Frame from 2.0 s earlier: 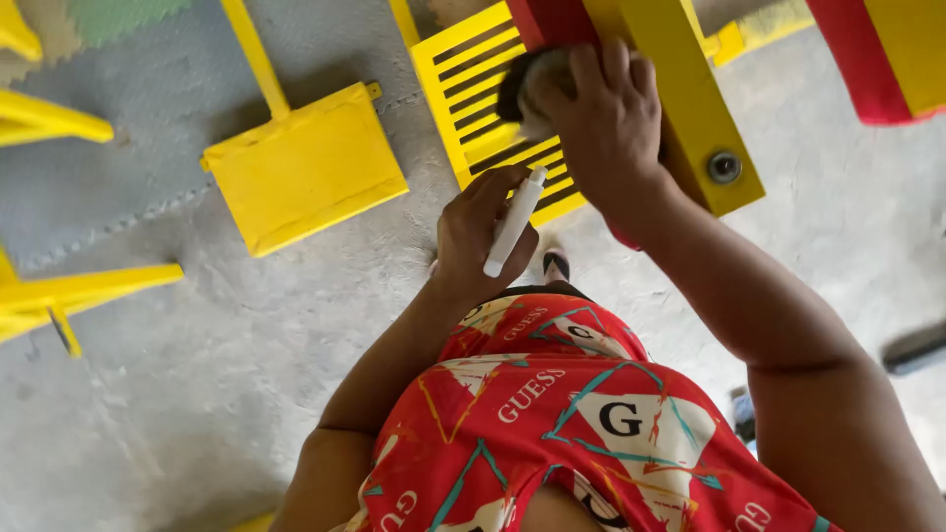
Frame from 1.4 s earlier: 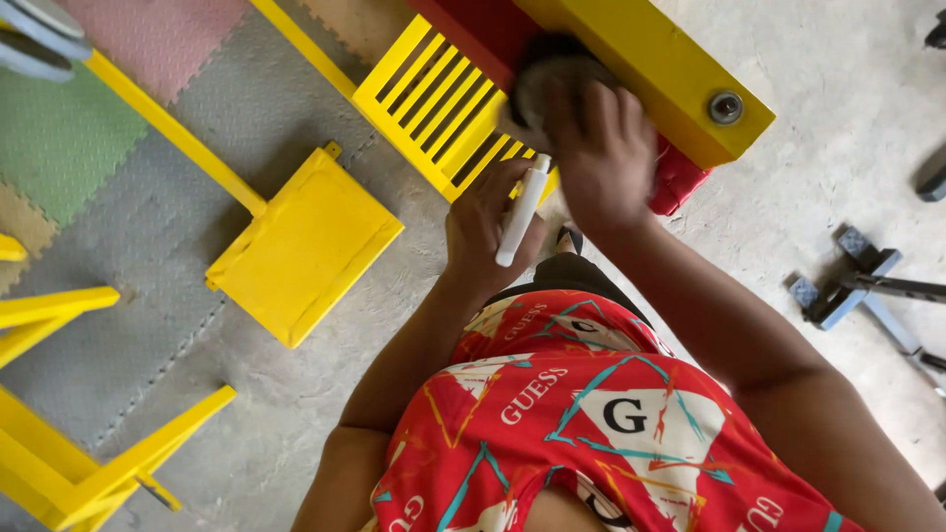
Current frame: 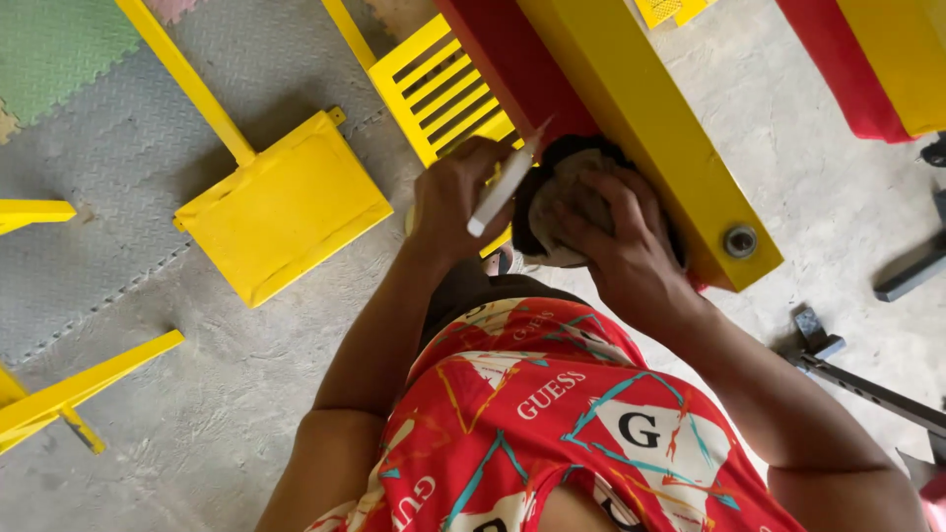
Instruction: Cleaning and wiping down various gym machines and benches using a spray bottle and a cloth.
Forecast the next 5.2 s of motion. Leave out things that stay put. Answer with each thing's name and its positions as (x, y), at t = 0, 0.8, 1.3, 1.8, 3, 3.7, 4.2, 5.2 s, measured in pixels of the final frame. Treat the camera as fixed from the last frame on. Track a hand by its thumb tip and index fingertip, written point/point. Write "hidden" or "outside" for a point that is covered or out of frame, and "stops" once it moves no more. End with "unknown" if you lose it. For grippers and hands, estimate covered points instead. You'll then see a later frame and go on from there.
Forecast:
white spray bottle: (497, 197) (362, 8) outside outside outside (594, 220) (626, 305) (652, 391)
grey and white cleaning cloth: (576, 199) (489, 74) outside outside (594, 26) (693, 133) (702, 129) (750, 276)
left hand: (507, 192)/(513, 151) (379, 2)/outside outside outside outside (605, 217)/(646, 177) (635, 296)/(674, 265) (660, 386)/(684, 358)
right hand: (589, 243)/(552, 214) (503, 129)/(456, 81) (429, 11)/outside outside (564, 105)/outside (721, 186)/(690, 114) (716, 189)/(699, 171) (783, 244)/(764, 230)

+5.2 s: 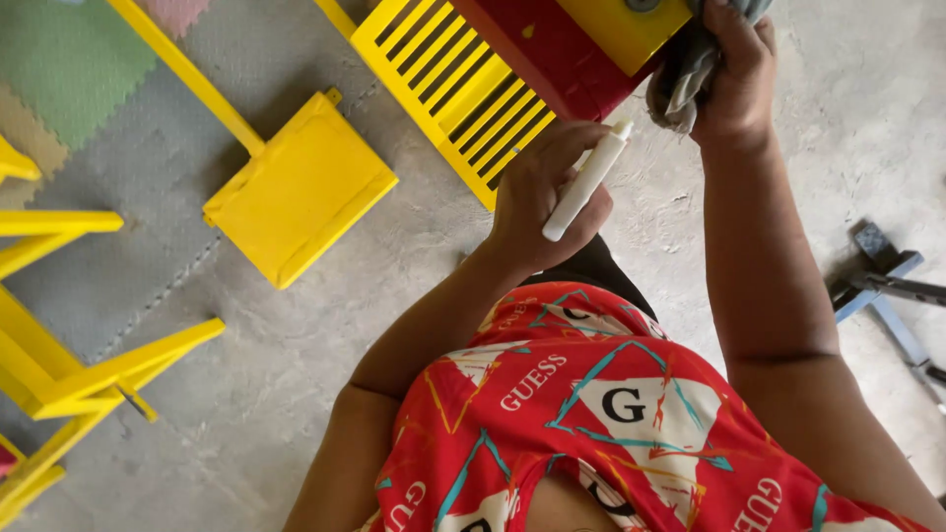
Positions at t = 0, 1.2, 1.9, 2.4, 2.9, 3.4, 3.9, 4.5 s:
white spray bottle: (582, 186) (763, 65) outside outside outside outside outside outside
grey and white cleaning cloth: (695, 62) outside outside outside outside outside outside outside
left hand: (593, 181)/(605, 132) (770, 51)/outside outside outside outside outside outside outside
right hand: (720, 6)/outside outside outside outside outside outside outside outside

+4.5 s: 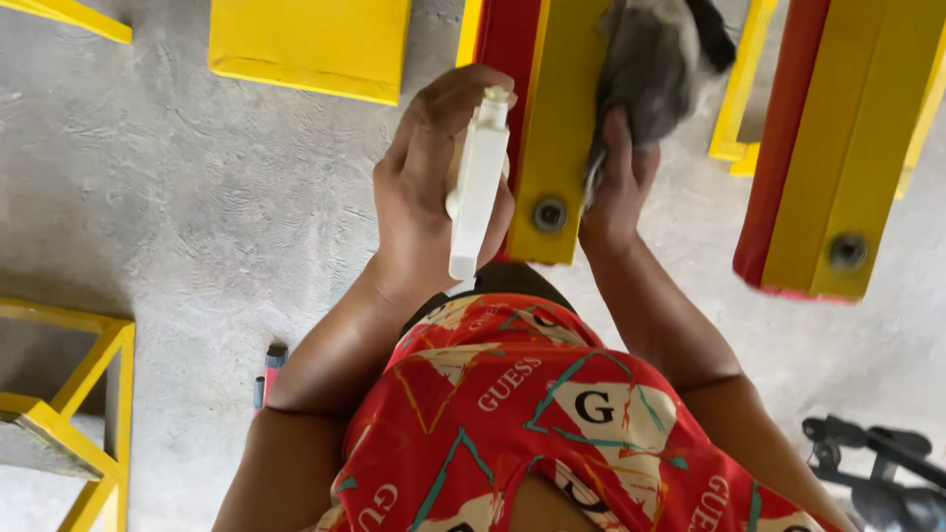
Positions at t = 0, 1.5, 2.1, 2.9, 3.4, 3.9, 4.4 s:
white spray bottle: (477, 189) (317, 336) (381, 316) (415, 282) (457, 275) (545, 272) (689, 273)
grey and white cleaning cloth: (658, 71) (455, 252) (494, 273) (439, 147) (566, 262) (747, 304) (831, 284)
left hand: (494, 161)/(487, 99) (342, 323)/(303, 297) (398, 310)/(388, 267) (418, 265)/(401, 231) (480, 258)/(444, 222) (545, 245)/(517, 208) (692, 278)/(728, 235)
right hand: (606, 143)/(611, 105) (459, 260)/(444, 249) (551, 230)/(491, 213) (518, 174)/(479, 143) (574, 223)/(540, 206) (810, 282)/(772, 244) (883, 249)/(832, 205)

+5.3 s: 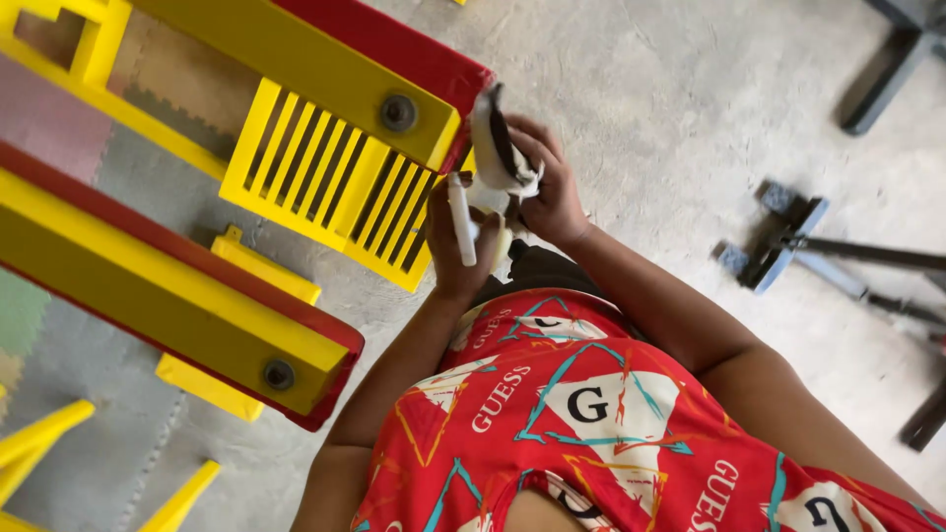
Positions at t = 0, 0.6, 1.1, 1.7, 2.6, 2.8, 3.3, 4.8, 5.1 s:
white spray bottle: (469, 225) (597, 228) (755, 190) (884, 147) outside outside outside outside outside
grey and white cleaning cloth: (503, 151) (658, 168) (813, 126) (923, 111) outside outside outside outside outside
left hand: (494, 217)/(466, 176) (592, 236)/(613, 203) (748, 197)/(786, 164) (878, 154)/(924, 128) outside outside outside outside outside
right hand: (497, 182)/(502, 132) (703, 176)/(669, 154) (851, 134)/(802, 110) (938, 125)/(907, 108) outside outside outside outside outside

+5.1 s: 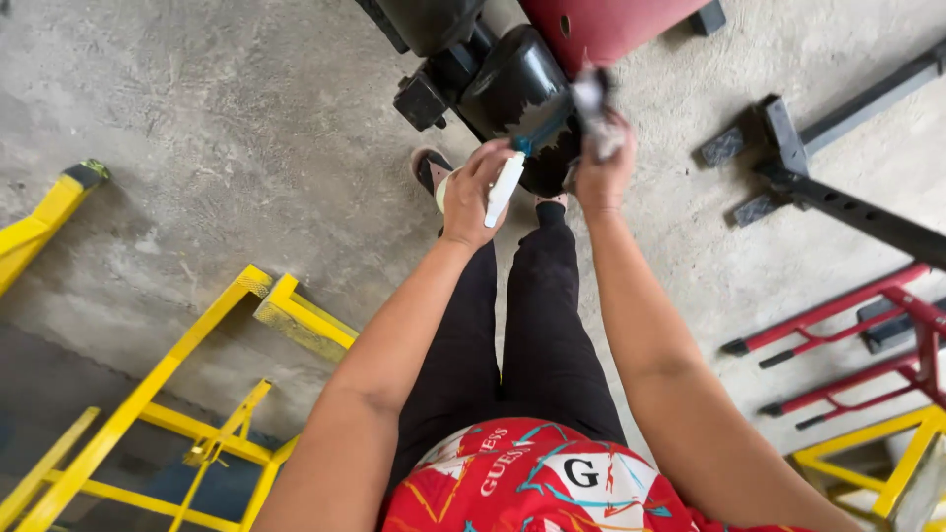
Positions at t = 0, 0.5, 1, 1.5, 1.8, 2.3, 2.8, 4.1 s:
white spray bottle: (495, 191) (512, 195) (516, 202) (524, 210) (515, 207) (476, 183) (499, 173) outside
grey and white cleaning cloth: (594, 112) (602, 135) (558, 136) (590, 135) (570, 192) (531, 49) (549, 123) outside
left hand: (505, 177)/(510, 152) (523, 182)/(533, 160) (519, 198)/(529, 165) (534, 201)/(547, 176) (525, 199)/(536, 170) (482, 182)/(486, 144) (519, 167)/(508, 119) outside
right hand: (590, 136)/(607, 111) (589, 154)/(599, 142) (560, 175)/(574, 135) (590, 141)/(564, 131) (566, 179)/(554, 160) (516, 90)/(545, 52) (565, 141)/(557, 112) (631, 9)/outside

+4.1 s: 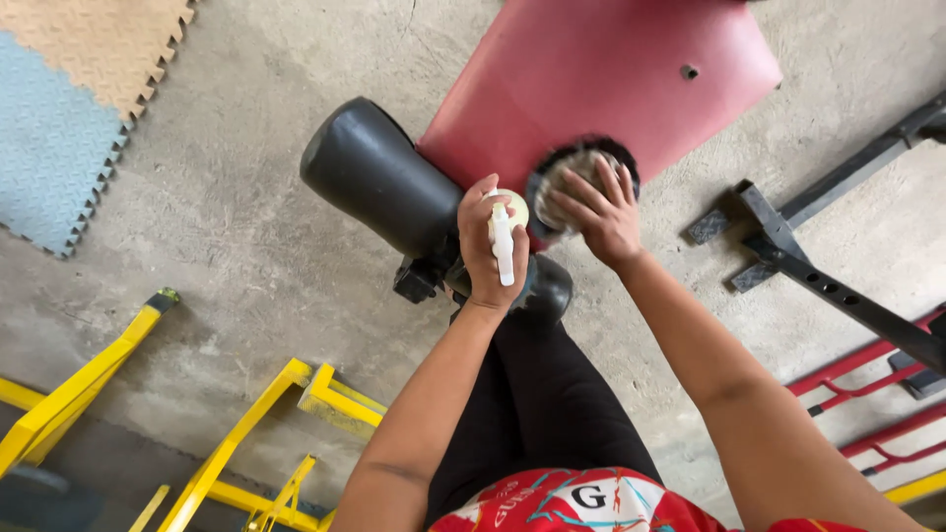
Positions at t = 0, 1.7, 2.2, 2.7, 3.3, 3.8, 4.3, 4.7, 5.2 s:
white spray bottle: (503, 231) (615, 61) (627, 60) (701, 95) (502, 123) (367, 161) (258, 259) (236, 262) (236, 263)
grey and white cleaning cloth: (576, 183) (679, 50) outside (756, 57) (595, 1) (455, 123) (338, 122) (357, 205) (283, 143)
left hand: (524, 222)/(504, 202) (631, 53)/(621, 20) (635, 53)/(637, 13) (719, 75)/(743, 43) (512, 121)/(508, 97) (384, 153)/(363, 125) (276, 256)/(251, 231) (257, 262)/(233, 235) (254, 261)/(238, 225)
right hand: (576, 212)/(556, 195) (655, 72)/(663, 41) outside (751, 56)/(769, 33) (596, 42)/(587, 1) (442, 155)/(421, 119) (365, 159)/(343, 120) (374, 236)/(335, 208) (301, 187)/(259, 159)

